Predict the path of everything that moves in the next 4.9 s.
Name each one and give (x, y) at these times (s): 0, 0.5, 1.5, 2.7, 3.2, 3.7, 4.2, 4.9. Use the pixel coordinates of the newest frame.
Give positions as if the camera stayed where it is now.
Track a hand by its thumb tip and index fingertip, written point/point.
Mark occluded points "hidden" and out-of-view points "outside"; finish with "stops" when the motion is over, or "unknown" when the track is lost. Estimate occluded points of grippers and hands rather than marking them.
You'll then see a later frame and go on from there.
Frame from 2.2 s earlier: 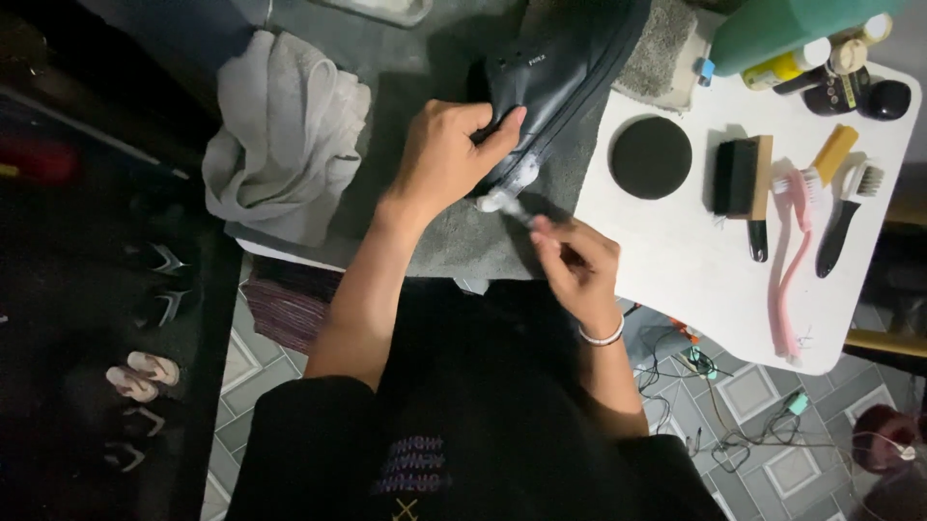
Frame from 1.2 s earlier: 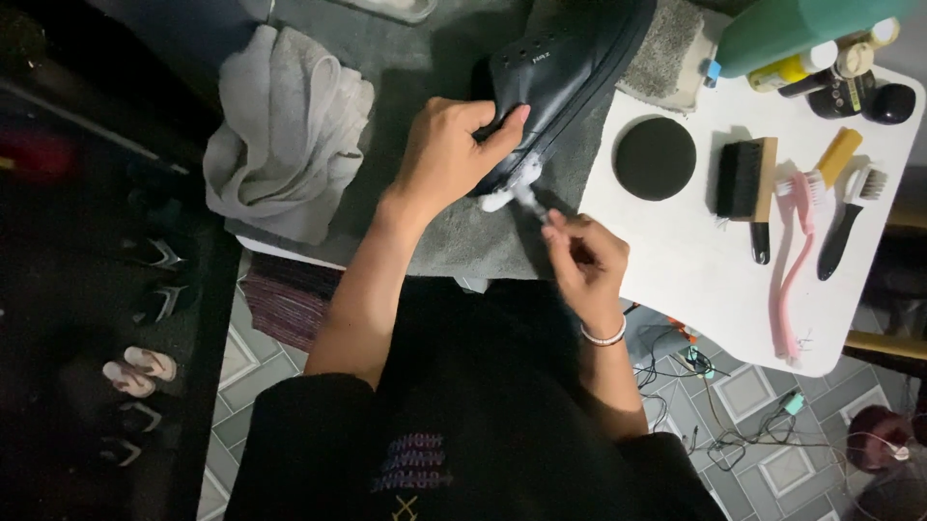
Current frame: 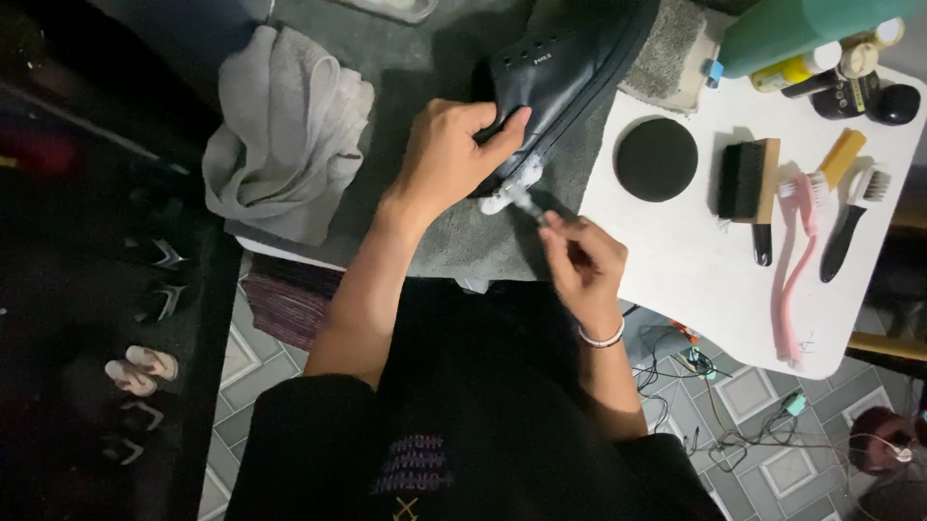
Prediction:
clear toothbrush: (543, 219) (540, 225) (536, 225) (531, 229) (550, 217) (512, 245) (509, 229) (532, 222)
right hand: (538, 230)/(540, 242) (542, 228)/(542, 240) (540, 228)/(541, 240) (537, 231)/(539, 242) (547, 226)/(546, 240) (522, 258)/(533, 266) (520, 243)/(517, 232) (534, 236)/(537, 235)

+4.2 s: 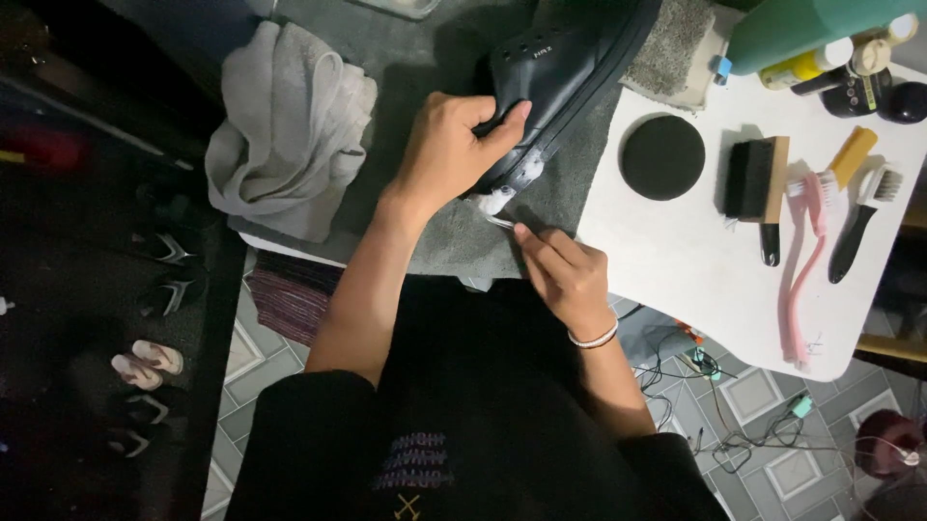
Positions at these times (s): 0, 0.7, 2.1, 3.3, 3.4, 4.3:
clear toothbrush: (513, 227) (535, 220) (545, 213) (526, 234) (515, 238) (524, 226)
right hand: (524, 241)/(521, 230) (537, 234)/(540, 233) (538, 235)/(544, 246) (529, 246)/(534, 243) (524, 251)/(526, 243) (528, 239)/(535, 240)

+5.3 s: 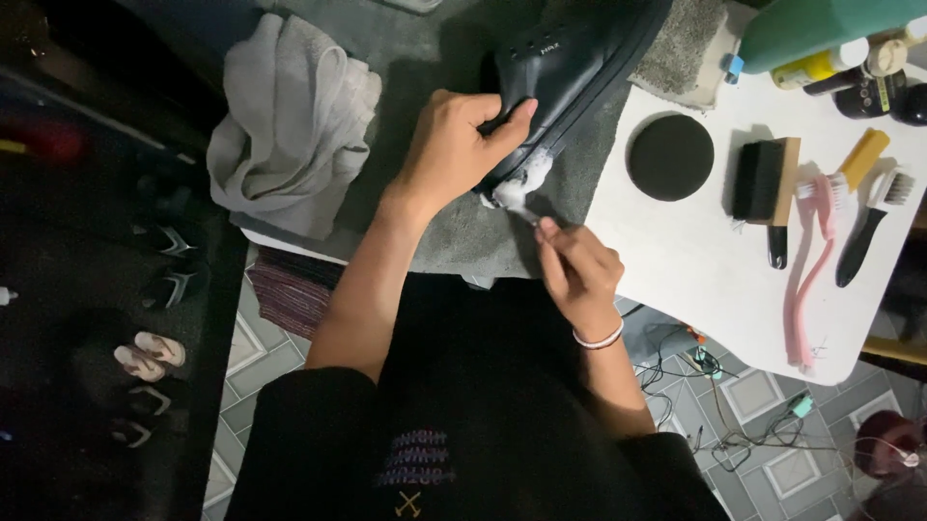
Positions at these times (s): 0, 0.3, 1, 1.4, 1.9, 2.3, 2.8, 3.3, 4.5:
clear toothbrush: (539, 223) (546, 221) (537, 222) (540, 221) (533, 234) (521, 228) (553, 212) (554, 214) (569, 198)
right hand: (543, 235)/(549, 244) (543, 237)/(552, 251) (542, 236)/(547, 242) (541, 237)/(548, 242) (533, 244)/(538, 244) (529, 239)/(533, 236) (552, 226)/(557, 237) (552, 231)/(559, 248) (569, 208)/(570, 222)

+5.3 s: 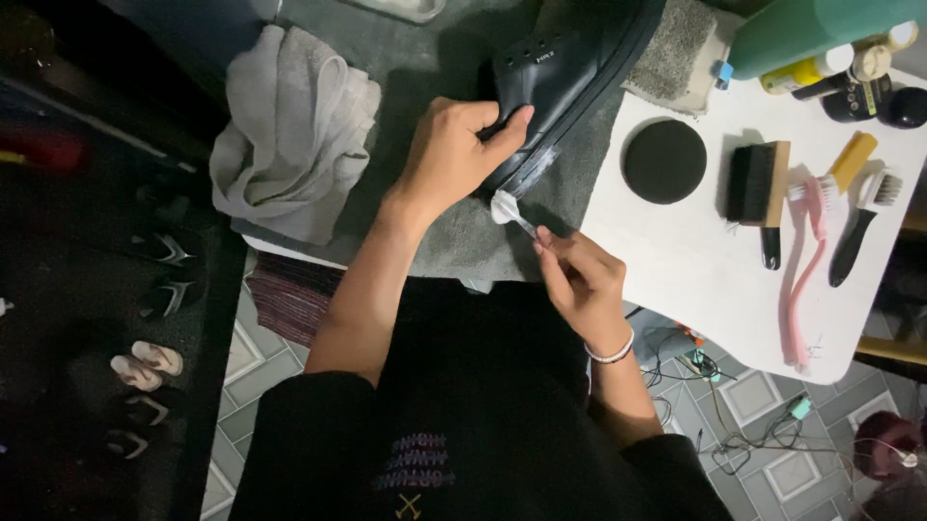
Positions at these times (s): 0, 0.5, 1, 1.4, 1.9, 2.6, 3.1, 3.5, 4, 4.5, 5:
black leather shoe: (568, 84) (562, 90) (549, 124) (528, 121) (527, 122) (532, 118) (536, 116) (538, 104) (536, 111) (545, 119) (544, 118)
clear toothbrush: (535, 234) (597, 220) outside outside outside outside (619, 48) (548, 214) (533, 228) (544, 227) (540, 236)
left hand: (528, 110)/(476, 159) (530, 117)/(466, 148) (523, 168)/(464, 184) (496, 161)/(456, 185) (494, 164)/(460, 191) (495, 166)/(460, 195) (497, 179)/(459, 199) (490, 151)/(446, 182) (491, 149)/(451, 188) (499, 151)/(457, 195) (499, 147)/(458, 194)
right hand: (538, 243)/(536, 257) (605, 238)/(602, 239) outside outside outside outside (631, 85)/(622, 70) (555, 231)/(555, 218) (546, 239)/(544, 247) (549, 241)/(546, 248) (540, 254)/(535, 262)

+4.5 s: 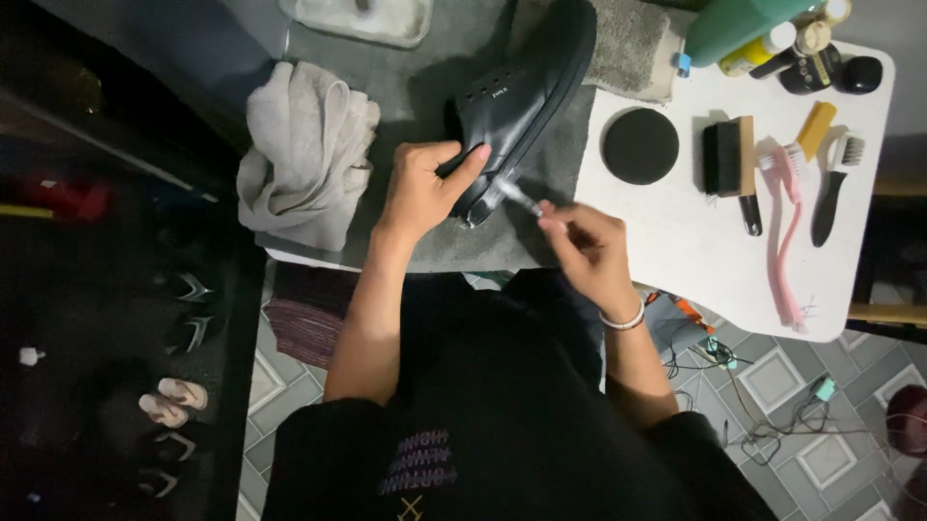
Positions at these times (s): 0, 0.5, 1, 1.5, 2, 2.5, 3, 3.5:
clear toothbrush: (535, 208) (531, 217) (529, 230) (524, 239) (514, 235) (489, 244) (506, 239) (543, 209)
right hand: (539, 220)/(538, 227) (533, 233)/(529, 241) (532, 242)/(530, 247) (537, 244)/(528, 250) (521, 252)/(518, 262) (506, 259)/(503, 247) (519, 250)/(515, 252) (552, 224)/(552, 228)

